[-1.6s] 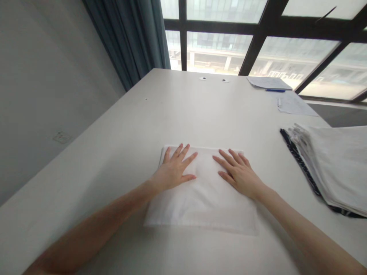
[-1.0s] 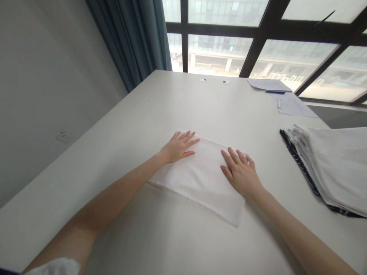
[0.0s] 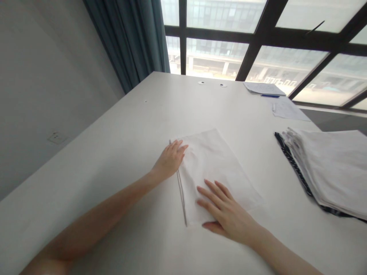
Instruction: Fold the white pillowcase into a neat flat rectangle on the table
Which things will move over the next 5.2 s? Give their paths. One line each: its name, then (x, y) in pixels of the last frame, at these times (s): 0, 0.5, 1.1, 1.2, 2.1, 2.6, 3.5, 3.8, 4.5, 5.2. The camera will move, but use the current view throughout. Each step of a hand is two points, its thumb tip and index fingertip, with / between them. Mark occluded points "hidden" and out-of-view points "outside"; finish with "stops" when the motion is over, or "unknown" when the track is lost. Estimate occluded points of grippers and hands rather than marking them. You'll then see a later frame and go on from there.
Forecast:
folded white pillowcase: (212, 176) (212, 174) (212, 174) (211, 174) (211, 175) (211, 189) (213, 193) stops
left hand: (183, 154)/(187, 147) (172, 159)/(181, 158) (176, 159)/(180, 161) (176, 159)/(179, 161) (179, 158)/(178, 148) (180, 160)/(183, 148) (179, 157)/(182, 148) (178, 155)/(181, 144) (176, 153)/(178, 142) (179, 155)/(182, 148)
right hand: (204, 226)/(199, 205) (207, 220)/(204, 224) (203, 219)/(199, 220) (204, 220)/(201, 221) (235, 174)/(231, 163) (241, 172)/(244, 178) (235, 152)/(237, 158) (236, 152)/(239, 160) (233, 153)/(236, 160) (230, 152)/(233, 159)

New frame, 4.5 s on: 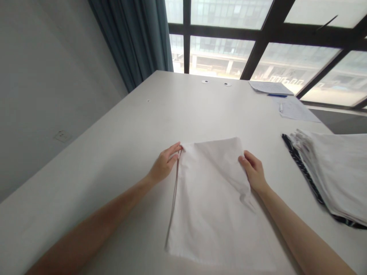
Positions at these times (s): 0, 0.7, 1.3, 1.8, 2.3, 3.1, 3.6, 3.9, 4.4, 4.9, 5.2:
folded white pillowcase: (216, 200) (216, 200) (216, 198) (214, 187) (212, 183) (212, 181) (212, 181) (212, 181) (213, 181) stops
left hand: (178, 155)/(181, 143) (181, 157)/(184, 150) (180, 157)/(183, 151) (182, 159)/(184, 149) (181, 161)/(186, 153) (181, 161)/(186, 153) (183, 165)/(191, 154) (182, 164)/(190, 153) (180, 164)/(191, 154) (193, 193)/(201, 175) (196, 222)/(213, 205)
right hand: (239, 156)/(241, 164) (235, 155)/(238, 162) (234, 157)/(235, 153) (238, 153)/(241, 148) (238, 156)/(238, 145) (235, 158)/(237, 145) (236, 160)/(227, 151) (220, 171)/(214, 158) (221, 170)/(214, 159) (215, 178)/(205, 166) (214, 161)/(209, 149)

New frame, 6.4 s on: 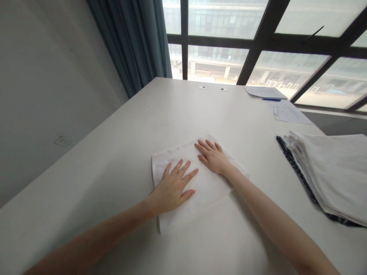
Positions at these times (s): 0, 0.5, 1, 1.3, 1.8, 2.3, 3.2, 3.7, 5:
folded white pillowcase: (196, 177) (196, 177) (196, 177) (196, 178) (206, 179) (218, 187) (215, 184) stops
left hand: (192, 189)/(198, 171) (182, 185)/(183, 165) (174, 182)/(173, 162) (174, 182)/(173, 162) (177, 191)/(182, 176) (190, 184)/(200, 184) (186, 159)/(191, 151) (185, 159)/(191, 150) (184, 163)/(192, 156)
right hand: (199, 155)/(196, 145) (204, 150)/(203, 139) (202, 161)/(197, 153) (207, 172)/(202, 161) (221, 162)/(213, 155) (230, 152)/(223, 145) (199, 229)/(202, 227) (206, 225)/(205, 230) (209, 213)/(200, 196)

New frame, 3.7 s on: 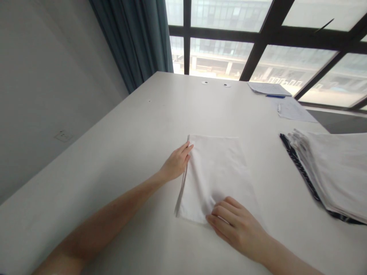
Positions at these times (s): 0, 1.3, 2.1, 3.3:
left hand: (188, 155)/(194, 146) (187, 159)/(195, 152) (204, 188)/(204, 163) (210, 233)/(217, 192)
right hand: (210, 221)/(209, 225) (213, 209)/(204, 192) (251, 219)/(246, 195) (234, 165)/(234, 150)

